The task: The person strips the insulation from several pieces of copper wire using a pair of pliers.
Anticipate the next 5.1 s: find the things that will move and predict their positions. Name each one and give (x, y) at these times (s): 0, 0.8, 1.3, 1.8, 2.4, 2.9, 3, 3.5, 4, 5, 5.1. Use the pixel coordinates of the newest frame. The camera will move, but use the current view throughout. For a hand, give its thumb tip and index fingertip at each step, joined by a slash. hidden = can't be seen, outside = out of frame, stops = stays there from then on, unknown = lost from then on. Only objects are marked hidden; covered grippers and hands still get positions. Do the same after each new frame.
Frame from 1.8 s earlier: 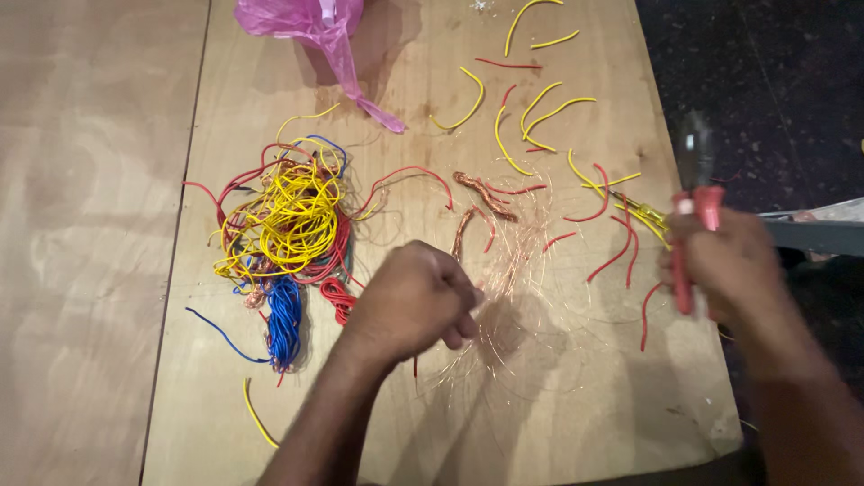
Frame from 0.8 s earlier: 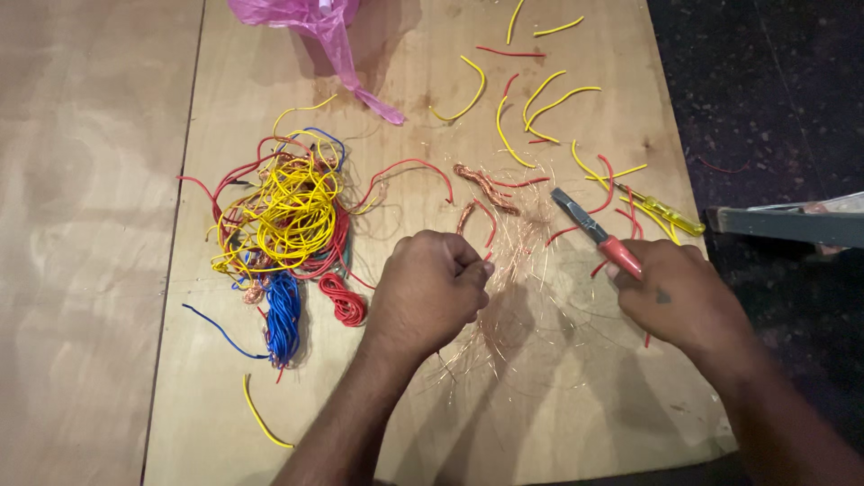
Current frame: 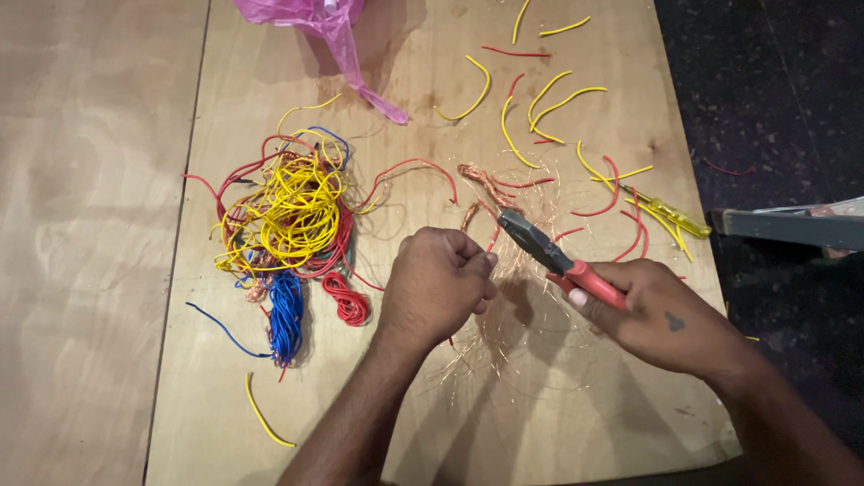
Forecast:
red-handled pliers: (567, 270) (577, 263) (748, 188) (597, 269) (612, 237) (567, 264) (563, 262) (580, 260) (748, 175) (595, 258) (600, 252)
short red wire: (475, 270) (480, 269) (446, 273) (403, 239) (478, 261) (480, 263) (483, 263) (488, 265) (446, 265) (476, 265) (479, 268)
left hand: (492, 256)/(484, 278) (493, 255)/(490, 276) (469, 252)/(465, 278) (408, 204)/(414, 222) (486, 246)/(483, 262) (489, 246)/(487, 266) (493, 249)/(491, 269) (502, 251)/(500, 265) (469, 246)/(466, 263) (491, 241)/(488, 258) (496, 248)/(492, 266)
right hand: (566, 303)/(565, 299) (573, 281)/(575, 281) (713, 196)/(703, 214) (603, 298)/(604, 291) (621, 285)/(622, 260) (583, 311)/(564, 268) (583, 307)/(556, 260) (574, 287)/(579, 282) (723, 191)/(709, 201) (610, 286)/(610, 279) (613, 289)/(610, 279)

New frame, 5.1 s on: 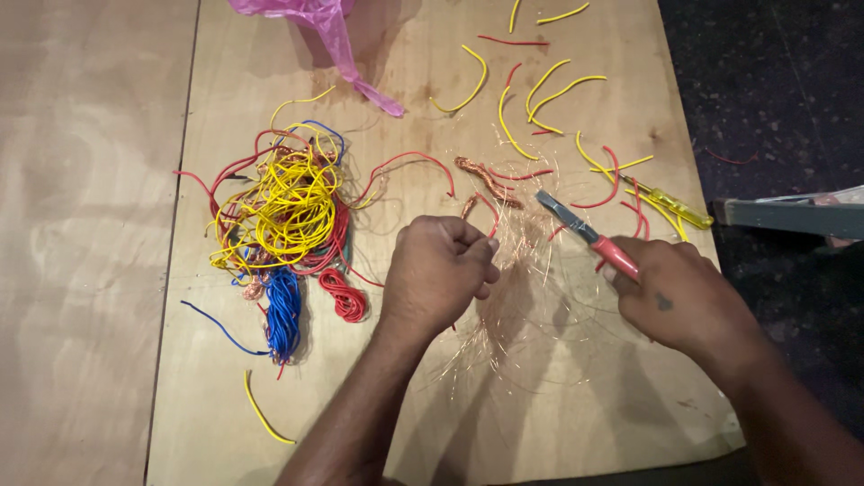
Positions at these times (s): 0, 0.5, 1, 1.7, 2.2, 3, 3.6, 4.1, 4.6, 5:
red-handled pliers: (599, 243) (575, 253) (622, 221) (729, 174) (601, 233) (591, 242) (594, 240) (679, 194) (586, 254) (614, 247)
short red wire: (477, 261) (478, 261) (475, 261) (428, 252) (428, 240) (474, 254) (474, 256) (414, 235) (425, 234) (425, 230)
left hand: (493, 240)/(490, 259) (493, 243)/(490, 258) (491, 241)/(490, 256) (446, 226)/(448, 244) (440, 209)/(444, 225) (484, 235)/(482, 251) (487, 234)/(486, 249) (427, 203)/(430, 215) (439, 199)/(440, 214) (439, 201)/(440, 209)
right hand: (613, 280)/(609, 270) (572, 290)/(570, 274) (612, 248)/(600, 235) (713, 184)/(697, 199) (601, 267)/(609, 257) (595, 289)/(586, 263) (591, 275)/(584, 256) (663, 213)/(654, 218) (600, 281)/(608, 281) (636, 292)/(631, 261)

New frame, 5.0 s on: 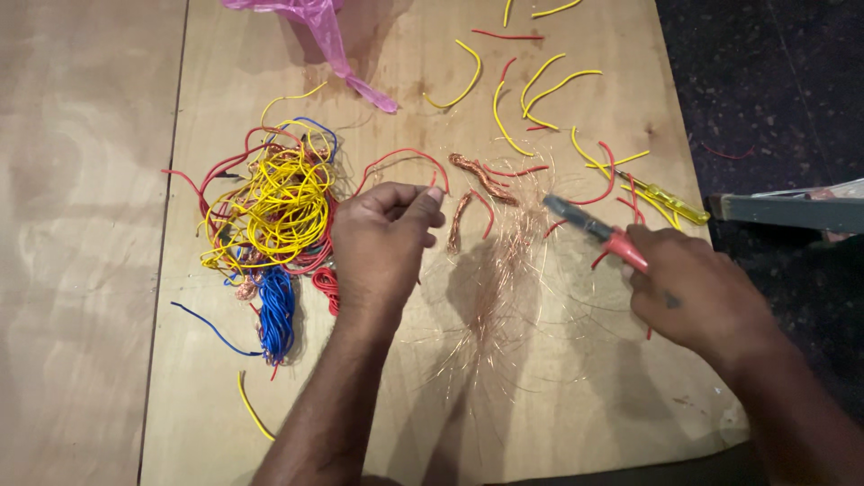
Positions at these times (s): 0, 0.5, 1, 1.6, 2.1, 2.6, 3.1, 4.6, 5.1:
red-handled pliers: (614, 240) (641, 207) (640, 206) (619, 216) (619, 213) (620, 208) (556, 233) (531, 311) (537, 248)
short red wire: (421, 223) (414, 218) (555, 114) stops
long red wire: (398, 150) (398, 150) (398, 150) (436, 132) (364, 233) (451, 255) hidden hidden hidden
left hand: (436, 194)/(437, 201) (398, 176)/(402, 188) (433, 130)/(433, 112) (419, 157)/(408, 147) (337, 132)/(332, 133) (323, 141)/(360, 118) (385, 153)/(413, 142) (407, 153)/(429, 138) (473, 187)/(475, 202)
right hand: (635, 286)/(631, 254) (629, 236)/(616, 225) (628, 238)/(613, 228) (613, 244)/(602, 236) (610, 242)/(599, 230) (616, 231)/(601, 226) (565, 294)/(535, 253) (553, 347)/(552, 357) (544, 300)/(525, 279)

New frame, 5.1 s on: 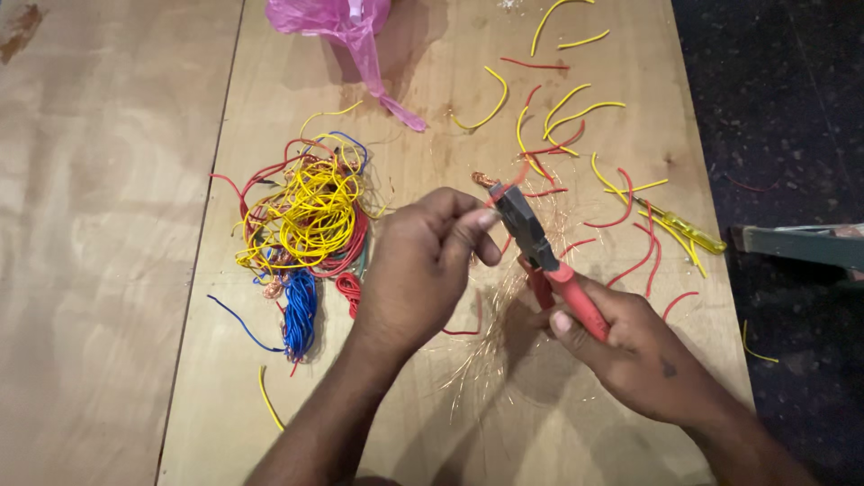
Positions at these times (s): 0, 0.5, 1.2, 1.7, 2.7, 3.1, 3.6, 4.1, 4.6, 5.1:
red-handled pliers: (547, 269) (550, 263) (543, 267) (556, 265) (548, 270) (556, 267) (546, 279) (575, 270) (546, 277) (556, 278)
long red wire: (466, 236) (490, 241) (490, 228) (493, 238) (487, 248) (470, 273) (464, 308) (474, 352) (434, 264) (451, 254)
left hand: (485, 208)/(488, 222) (502, 234)/(507, 238) (484, 228)/(494, 233) (500, 235)/(514, 246) (516, 247)/(499, 254) (547, 267)/(496, 257) (515, 246)/(483, 265) (562, 298)/(523, 304) (497, 199)/(512, 185) (549, 292)/(495, 275)
right hand: (551, 319)/(535, 298) (554, 299)/(534, 287) (547, 309)/(536, 285) (560, 306)/(547, 283) (553, 307)/(554, 271) (567, 304)/(561, 292) (532, 322)/(523, 326) (568, 305)/(546, 314) (543, 317)/(538, 310) (559, 314)/(562, 312)

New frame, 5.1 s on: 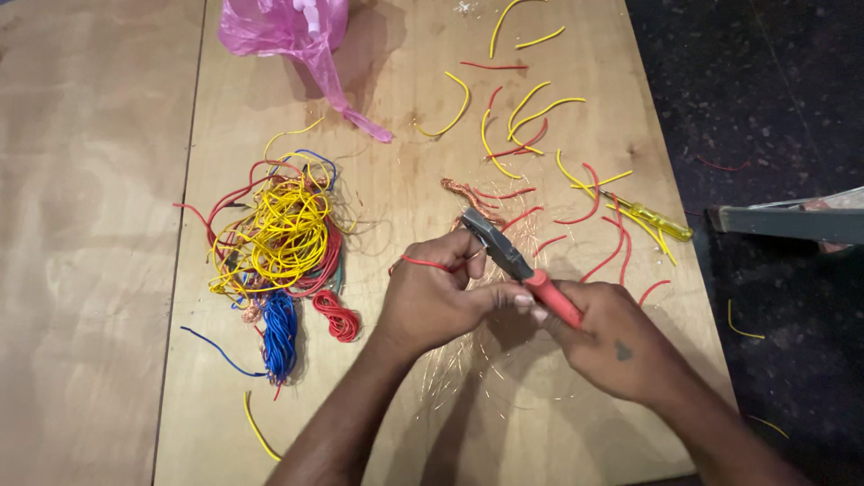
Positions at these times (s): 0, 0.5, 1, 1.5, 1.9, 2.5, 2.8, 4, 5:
red-handled pliers: (531, 278) (522, 284) (534, 292) (532, 273) (532, 278) (529, 277) (530, 285) (533, 255) (610, 199)
long red wire: (423, 263) (424, 281) (433, 282) (427, 252) (417, 252) (427, 286) (433, 285) (447, 295) (436, 272)
left hand: (522, 293)/(468, 281) (507, 275)/(462, 289) (505, 277)/(474, 292) (512, 259)/(483, 264) (481, 254)/(496, 259) (511, 272)/(463, 290) (511, 269)/(468, 289) (537, 276)/(478, 303) (451, 230)/(472, 229)
right hand: (536, 314)/(539, 311) (516, 328)/(509, 312) (520, 329)/(507, 327) (527, 306)/(518, 304) (534, 310)/(528, 275) (522, 314)/(512, 310) (516, 313)/(502, 318) (529, 308)/(524, 299) (597, 242)/(585, 221)

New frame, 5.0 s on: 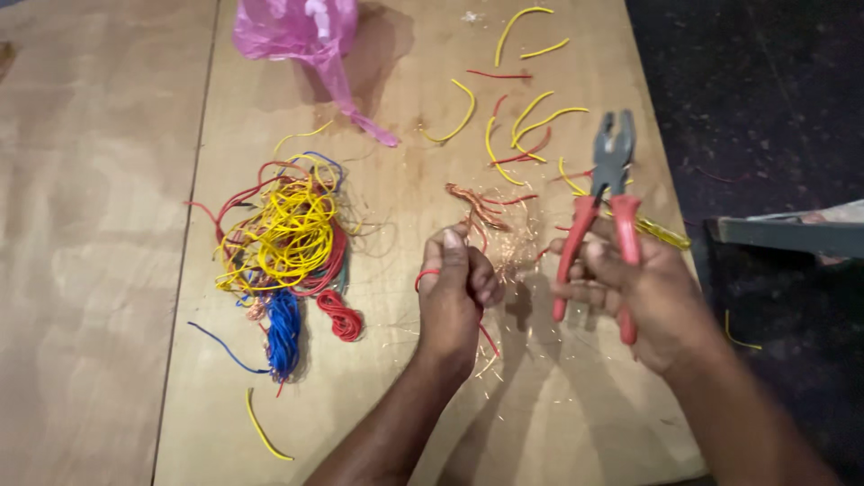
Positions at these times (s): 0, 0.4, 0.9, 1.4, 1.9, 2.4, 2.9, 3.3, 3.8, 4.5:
red-handled pliers: (606, 207) (601, 219) (666, 196) (781, 195) (675, 185) (626, 197) (659, 193) (512, 284) (553, 255) (578, 229)
long red wire: (435, 274) (454, 272) (500, 304) (527, 288) (438, 289) (430, 328) (483, 336) (426, 290) (393, 252) (473, 275)
left hand: (450, 233)/(471, 233) (475, 241)/(488, 219) (583, 307)/(534, 241) (530, 384)/(539, 407) (479, 439)/(462, 356) (467, 265)/(470, 252) (521, 286)/(536, 294) (416, 206)/(441, 206) (324, 187)/(339, 175) (420, 214)/(387, 177)
right hand: (593, 248)/(581, 227) (535, 272)/(549, 247) (587, 244)/(602, 219) (704, 198)/(729, 189) (625, 226)/(627, 203) (592, 251)/(587, 217) (603, 240)/(609, 210) (506, 338)/(494, 314) (525, 330)/(515, 310) (540, 288)/(537, 271)

